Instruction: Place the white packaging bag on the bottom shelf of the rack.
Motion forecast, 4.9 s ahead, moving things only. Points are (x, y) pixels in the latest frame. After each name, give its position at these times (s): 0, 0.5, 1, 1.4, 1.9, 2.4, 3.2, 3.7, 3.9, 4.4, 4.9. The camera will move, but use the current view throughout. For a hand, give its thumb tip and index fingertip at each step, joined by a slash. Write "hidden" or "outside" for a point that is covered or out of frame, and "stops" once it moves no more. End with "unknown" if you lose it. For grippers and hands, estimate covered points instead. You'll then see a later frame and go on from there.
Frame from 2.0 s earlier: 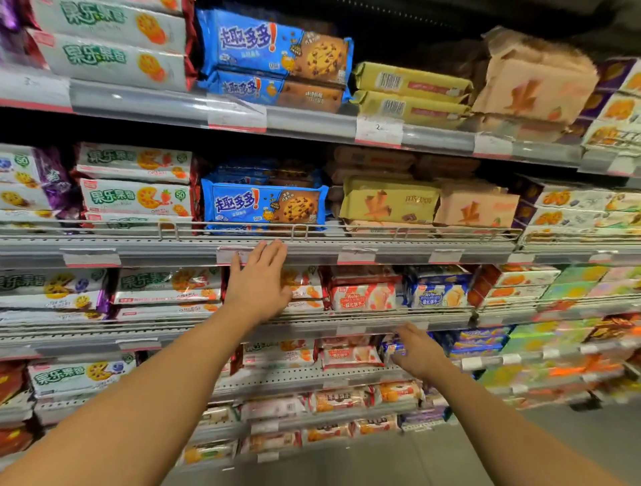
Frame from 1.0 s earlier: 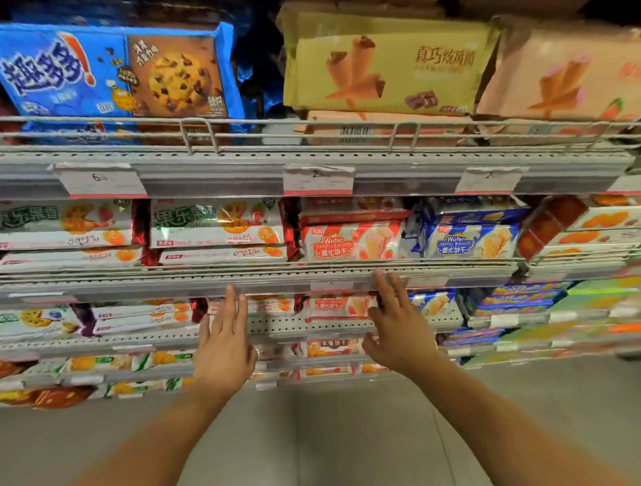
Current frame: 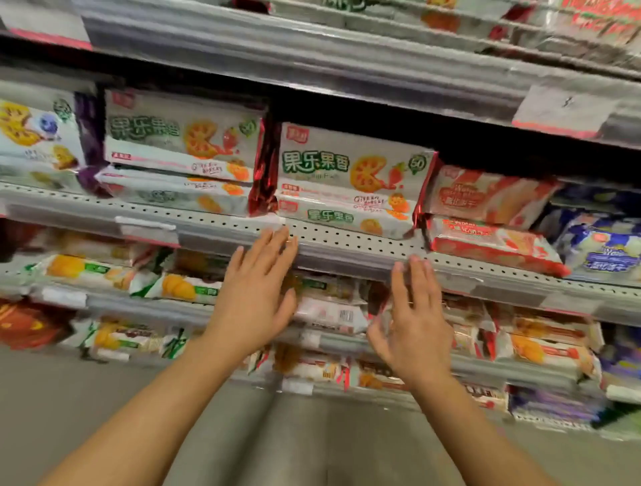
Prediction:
white biscuit pack with green ends: (325, 288) (325, 288) (307, 289) (294, 307) (145, 354) (64, 409) (114, 390) (156, 375) (144, 377) (135, 383) (114, 375)
white biscuit pack with red ends: (88, 246) (88, 246) (88, 246) (88, 246) (88, 246) (88, 246) (122, 260) (280, 278) (308, 284) (311, 283) (306, 288)
left hand: (291, 286)/(294, 235) (283, 291)/(294, 243) (283, 295)/(293, 243) (277, 300)/(296, 255) (163, 347)/(167, 332) (76, 390)/(71, 387) (135, 370)/(129, 376) (164, 359)/(170, 357) (156, 361)/(160, 355) (146, 368)/(149, 365) (133, 362)/(139, 352)
right hand: (375, 318)/(403, 268) (331, 349)/(330, 318) (325, 299)/(332, 299) (291, 329)/(306, 296) (185, 376)/(189, 330) (122, 276)/(131, 235) (159, 278)/(156, 243) (314, 301)/(320, 274) (340, 305)/(347, 278) (336, 304)/(342, 273) (169, 387)/(176, 353)

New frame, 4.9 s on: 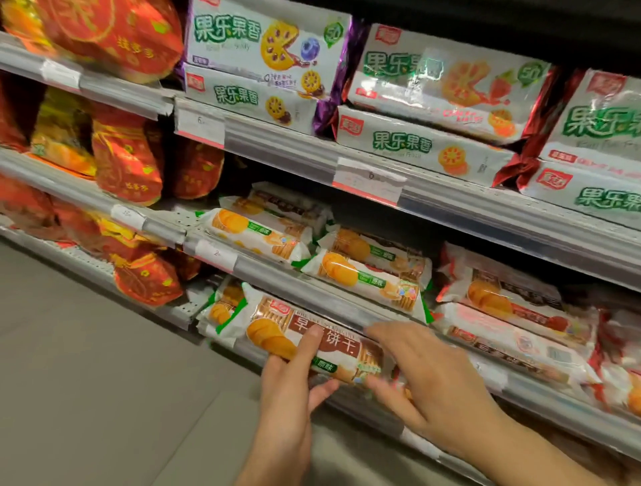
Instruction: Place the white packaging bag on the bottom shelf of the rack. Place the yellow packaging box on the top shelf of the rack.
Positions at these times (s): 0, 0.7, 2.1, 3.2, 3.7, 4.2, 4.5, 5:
white biscuit pack with green ends: (306, 339) (268, 229) (288, 207) hidden hidden hidden hidden hidden
left hand: (321, 330)/(308, 324) (364, 375)/(349, 346) (391, 346)/(385, 332) outside/(453, 2) unknown
right hand: (366, 376)/(365, 335) (307, 247)/(313, 215) (591, 249)/(607, 229) outside unknown

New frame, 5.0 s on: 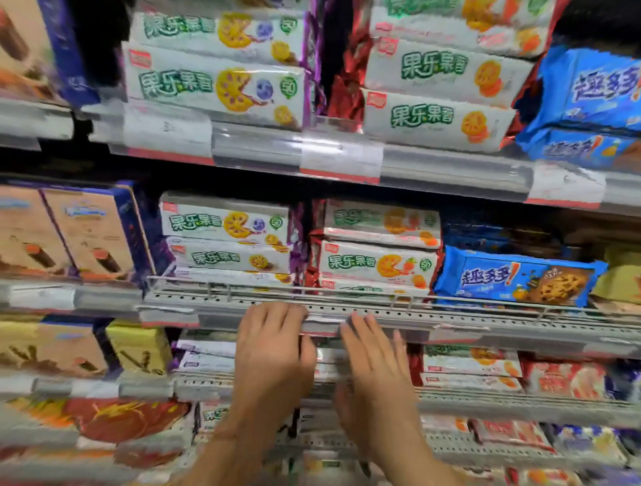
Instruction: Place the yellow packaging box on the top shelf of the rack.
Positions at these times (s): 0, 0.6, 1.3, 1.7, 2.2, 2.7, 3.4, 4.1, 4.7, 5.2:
pale yellow wafer roll box: (138, 349) (138, 349) (138, 349) (138, 349) (138, 349) (138, 349) (138, 349) (132, 351) (105, 365) outside
left hand: (299, 338)/(301, 319) (184, 353)/(176, 310) (171, 369)/(185, 307) outside/(24, 300) outside outside outside outside outside outside
right hand: (343, 387)/(347, 327) (332, 378)/(341, 327) (236, 364)/(258, 318) (176, 346)/(195, 307) (168, 348)/(191, 309) (161, 350)/(185, 311) (89, 372)/(126, 328) (110, 376)/(136, 341) (110, 375)/(106, 350) outside

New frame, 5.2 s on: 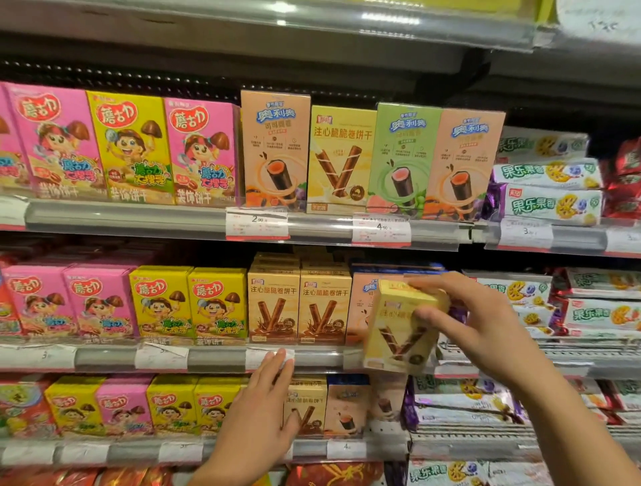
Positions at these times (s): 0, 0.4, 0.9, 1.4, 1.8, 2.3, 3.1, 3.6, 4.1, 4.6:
pale yellow wafer roll box: (403, 327) (356, 270) (361, 276) (361, 277) (362, 278) (362, 278) (341, 175) (275, 140) (276, 152) (282, 159)
pink Oreo wafer box with blue top: (275, 150) (275, 150) (275, 150) (275, 150) (279, 151) (254, 126) (243, 295) (255, 287) (257, 279) (259, 280)
left hand: (298, 405)/(294, 349) (279, 373)/(282, 341) (243, 164)/(244, 119) (272, 95)/(269, 75) (281, 114)/(271, 85) (264, 105)/(235, 70) (254, 276)/(253, 255) (258, 266)/(259, 242) (262, 260)/(262, 229) (261, 262)/(259, 238)
right hand: (421, 312)/(410, 284) (370, 243)/(366, 223) (374, 245)/(368, 227) (371, 240)/(367, 223) (372, 242)/(368, 226) (368, 243)/(366, 226) (356, 135)/(364, 117) (272, 86)/(284, 71) (268, 107)/(276, 92) (286, 103)/(277, 92)

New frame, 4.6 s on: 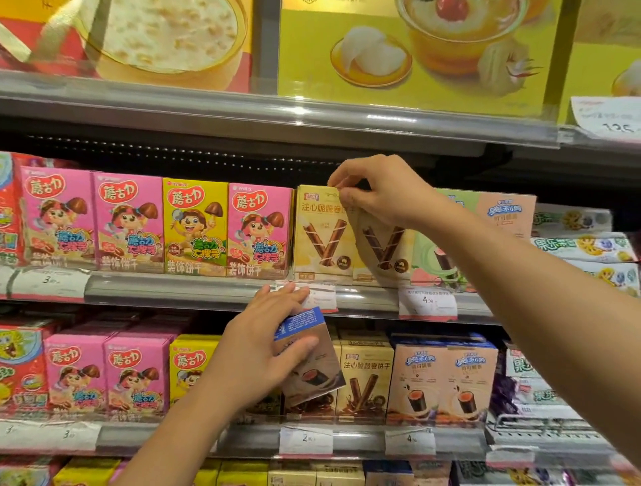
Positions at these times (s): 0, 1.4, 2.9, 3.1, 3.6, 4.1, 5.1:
pink Oreo wafer box with blue top: (309, 357) (313, 361) outside outside outside outside hidden
left hand: (318, 341)/(311, 314) (323, 340)/(313, 321) outside/(368, 448) outside/(369, 446) outside/(370, 446) outside/(371, 449) outside/(368, 452)
right hand: (340, 190)/(330, 179) (410, 221)/(404, 218) outside outside outside/(439, 482) outside/(445, 478) outside/(393, 454)

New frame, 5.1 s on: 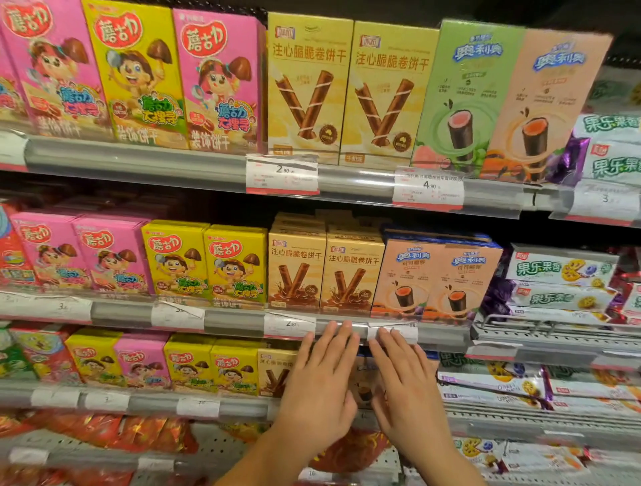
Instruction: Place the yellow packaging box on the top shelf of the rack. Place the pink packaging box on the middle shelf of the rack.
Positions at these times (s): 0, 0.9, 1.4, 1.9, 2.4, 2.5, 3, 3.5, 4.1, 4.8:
bright yellow cartoon mushroom biscuit box: (97, 356) (97, 356) (97, 356) (97, 356) (97, 356) (97, 356) (97, 356) (86, 362) (2, 367) (15, 261)
left hand: (348, 396)/(350, 338) (194, 375)/(187, 322) (188, 378)/(188, 323) (104, 366)/(101, 316) (68, 364)/(94, 316) (66, 363)/(91, 317) (85, 412)/(99, 359) (47, 441)/(88, 376) outside/(24, 331) outside/(14, 225)
right hand: (375, 396)/(373, 342) (344, 391)/(356, 338) (234, 409)/(239, 341) (227, 409)/(237, 344) (157, 373)/(175, 320) (160, 374)/(176, 318) (157, 378)/(172, 319) (152, 374)/(169, 318) (157, 378)/(171, 322) (126, 219)/(152, 162)

